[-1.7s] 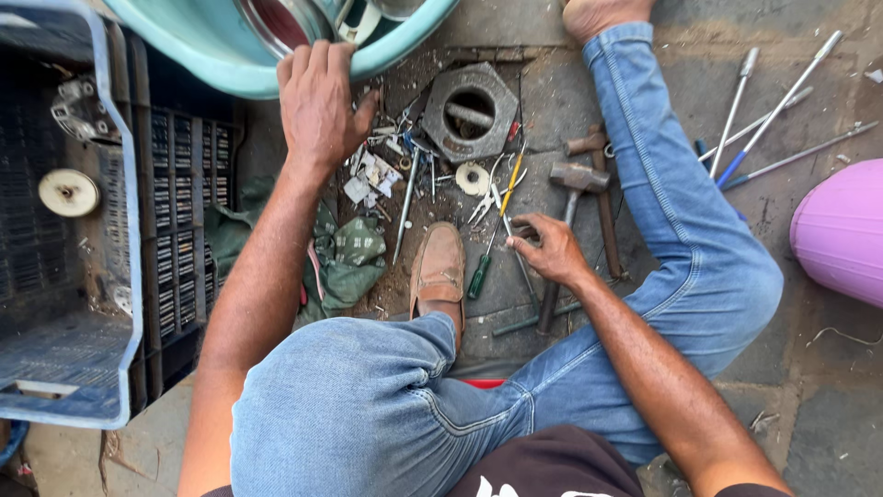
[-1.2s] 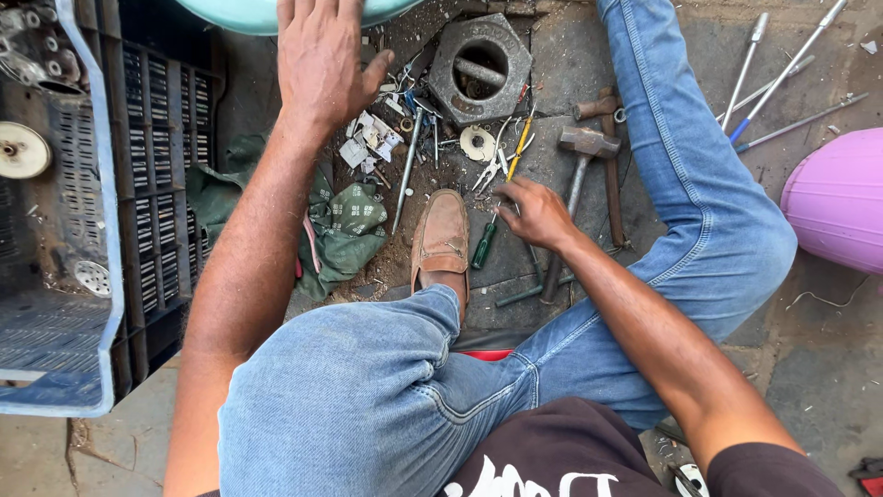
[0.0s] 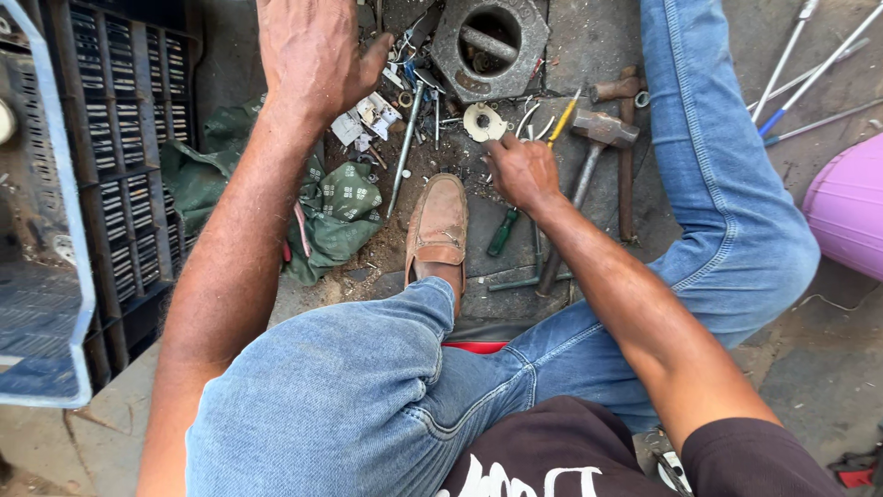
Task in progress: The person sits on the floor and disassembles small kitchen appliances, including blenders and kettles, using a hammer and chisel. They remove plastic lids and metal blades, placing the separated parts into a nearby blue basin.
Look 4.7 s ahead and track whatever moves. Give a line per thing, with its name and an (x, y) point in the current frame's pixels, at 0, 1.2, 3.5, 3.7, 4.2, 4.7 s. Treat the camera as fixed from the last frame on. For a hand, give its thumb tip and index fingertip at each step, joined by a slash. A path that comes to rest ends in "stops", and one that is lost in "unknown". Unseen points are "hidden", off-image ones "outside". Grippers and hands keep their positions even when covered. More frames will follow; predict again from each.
right hand: (488, 160)/(491, 150) (466, 148)/(465, 132) (532, 164)/(535, 151) (531, 161)/(535, 146) (527, 161)/(531, 146) (521, 159)/(523, 145)

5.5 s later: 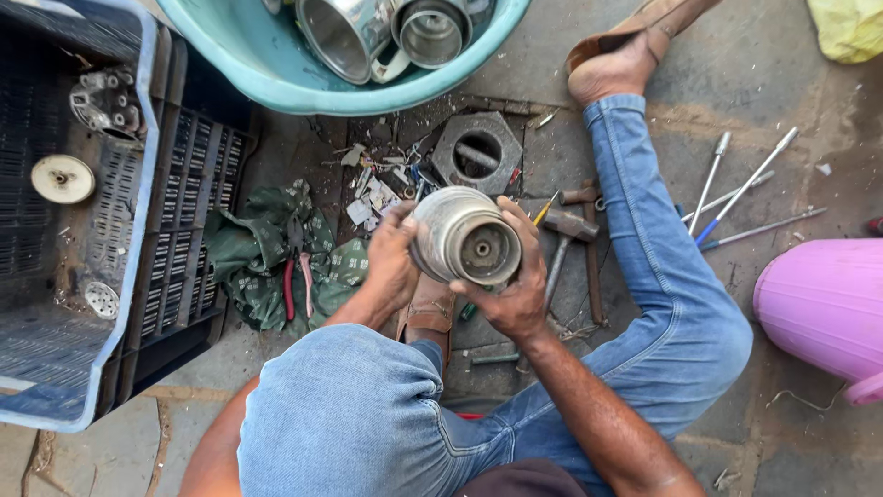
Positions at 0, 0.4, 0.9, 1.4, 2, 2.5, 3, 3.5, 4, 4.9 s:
steel blender jar without handle: (453, 229) (459, 238) (508, 240) (513, 255) (505, 239) (501, 235) (500, 230) (497, 234) (546, 232) (536, 232)
red plastic lid: hidden hidden (487, 252) (512, 251) (509, 239) (500, 234) (497, 230) (485, 232) (446, 226) hidden
round metal jar base: (483, 248) (482, 250) (562, 207) hidden hidden hidden hidden hidden hidden hidden
left hand: (410, 218)/(415, 205) (418, 228)/(432, 216) (425, 268)/(429, 204) (459, 265)/(459, 206) (486, 303)/(500, 272) (472, 296)/(494, 277) (484, 296)/(497, 268) (480, 291)/(483, 276) (414, 249)/(410, 234) (326, 175)/(302, 128)
right hand: (450, 290)/(509, 214) (451, 283)/(500, 212) (581, 215)/(527, 200) (553, 220)/(493, 209) (556, 228)/(512, 212) (564, 226)/(517, 209) (563, 225)/(512, 208) (562, 222)/(513, 209) (593, 205)/(539, 184) (581, 201)/(524, 186)

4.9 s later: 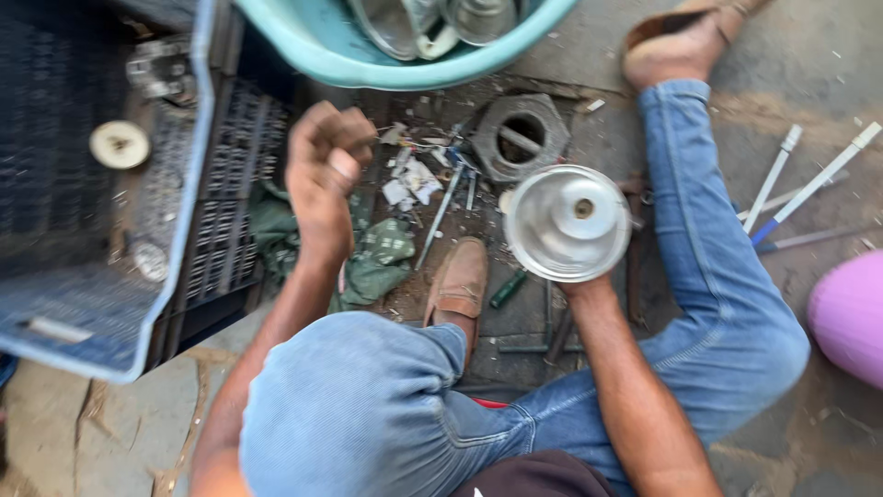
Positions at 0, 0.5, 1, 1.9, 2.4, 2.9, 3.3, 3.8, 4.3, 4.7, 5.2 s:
steel blender jar without handle: (568, 222) (533, 242) (523, 240) (507, 229) (495, 172) (521, 137) (512, 140) (509, 152) (514, 150) (511, 145) (513, 142)
round metal jar base: hidden hidden hidden (502, 243) (481, 174) (515, 128) (510, 131) (515, 144) (526, 137) stops
sledge hammer with steel handle: (560, 335) (560, 335) (560, 335) (560, 335) (560, 335) (593, 259) (594, 252) (547, 211) (591, 177) (696, 146) (755, 129)
left hand: (351, 159)/(329, 109) (499, 296)/(500, 197) (492, 299)/(489, 199) (497, 280)/(487, 193) (498, 214)/(459, 138) (526, 182)/(492, 95) (525, 181)/(498, 94) (524, 188)/(504, 103) (526, 195)/(511, 106) (522, 188)/(504, 101) (521, 183)/(506, 95)
right hand: (620, 190)/(559, 172) (575, 209)/(507, 201) (570, 211)/(503, 205) (484, 279)/(517, 210) (575, 237)/(617, 213) (568, 280)/(583, 282) (565, 291)/(573, 278) (536, 238)/(559, 227) (568, 231)/(582, 225) (644, 261)/(638, 233) (675, 240)/(660, 235)

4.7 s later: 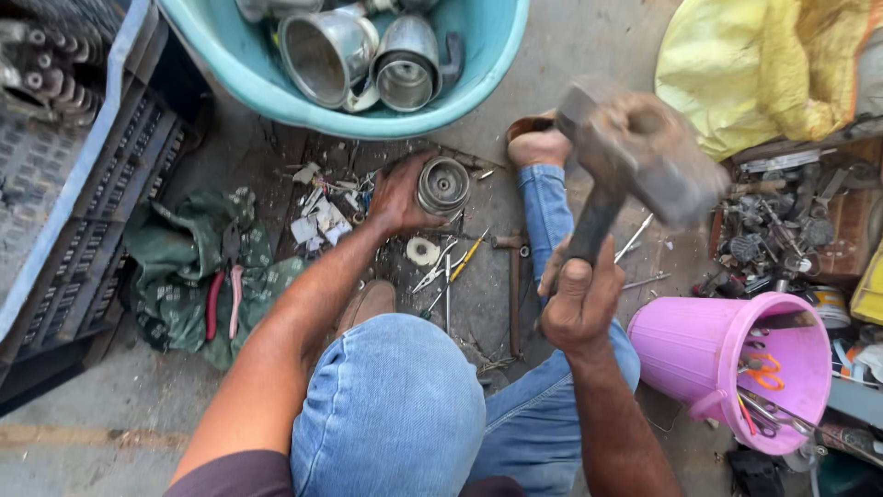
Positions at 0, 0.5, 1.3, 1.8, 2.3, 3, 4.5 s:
round metal jar base: (443, 184) (446, 181) (447, 181) (404, 194) (422, 227) (574, 330) outside
sledge hammer with steel handle: (614, 186) (644, 180) (557, 231) (476, 298) (458, 295) (462, 302) (462, 302)
left hand: (442, 229)/(431, 154) (443, 224)/(434, 150) (451, 213)/(448, 151) (385, 191)/(417, 192) (390, 201)/(440, 232) (543, 321)/(608, 290) (509, 337)/(515, 293)
right hand: (572, 269)/(559, 254) (590, 255)/(572, 256) (546, 276)/(524, 283) (457, 303)/(457, 317) (442, 323)/(458, 325) (529, 352)/(614, 306) outside

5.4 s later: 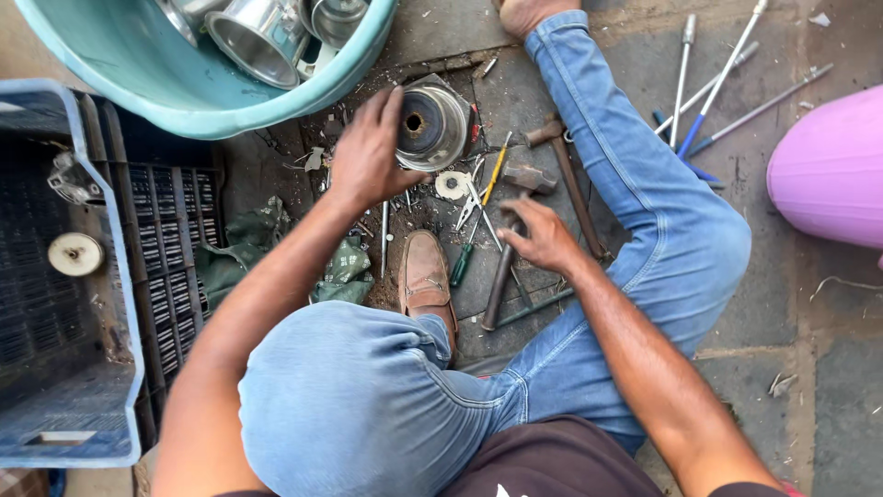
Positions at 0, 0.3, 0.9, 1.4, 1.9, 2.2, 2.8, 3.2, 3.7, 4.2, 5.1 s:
steel blender jar without handle: (426, 124) (423, 125) (342, 214) (381, 220) (406, 216) (463, 217) outside outside outside outside hidden
steel blender jar with white handle: (259, 37) (259, 37) (259, 37) (259, 37) (259, 37) (259, 37) (259, 37) (259, 37) (259, 12) outside (373, 155)
left hand: (424, 178)/(393, 85) (426, 159)/(392, 82) (327, 177)/(370, 157) (320, 206)/(363, 187) (341, 208)/(380, 195) (413, 234)/(447, 243) (407, 226)/(417, 216) (307, 114)/(300, 95) (237, 7)/outside outside (300, 146)/(308, 122)
right hand: (500, 236)/(501, 208) (508, 224)/(512, 203) (501, 228)/(505, 208) (504, 233)/(508, 212) (453, 273)/(457, 206) (490, 257)/(492, 231) (512, 56)/(517, 9) (501, 209)/(501, 187) (513, 198)/(512, 181) (513, 199)/(511, 182) (429, 248)/(461, 156)

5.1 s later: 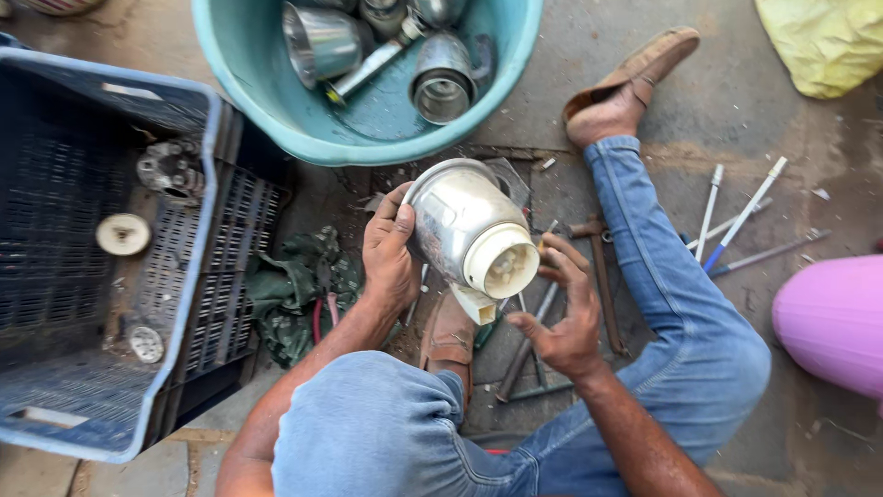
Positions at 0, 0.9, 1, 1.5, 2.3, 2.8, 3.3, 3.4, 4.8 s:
steel blender jar with white handle: (466, 228) (528, 250) (536, 253) (530, 288) (537, 293) (503, 280) (495, 266) (493, 264) (490, 246)
left hand: (406, 207)/(415, 188) (428, 257)/(435, 200) (458, 302)/(454, 205) (500, 332)/(503, 229) (503, 339)/(514, 255) (453, 347)/(464, 213) (457, 330)/(438, 207) (448, 319)/(437, 212) (470, 289)/(460, 242)
right hand: (508, 320)/(552, 247) (593, 272)/(557, 239) (595, 261)/(547, 240) (558, 254)/(507, 248) (547, 255)/(495, 262) (557, 246)/(512, 262) (548, 258)/(519, 280) (540, 269)/(521, 274) (528, 301)/(550, 247)

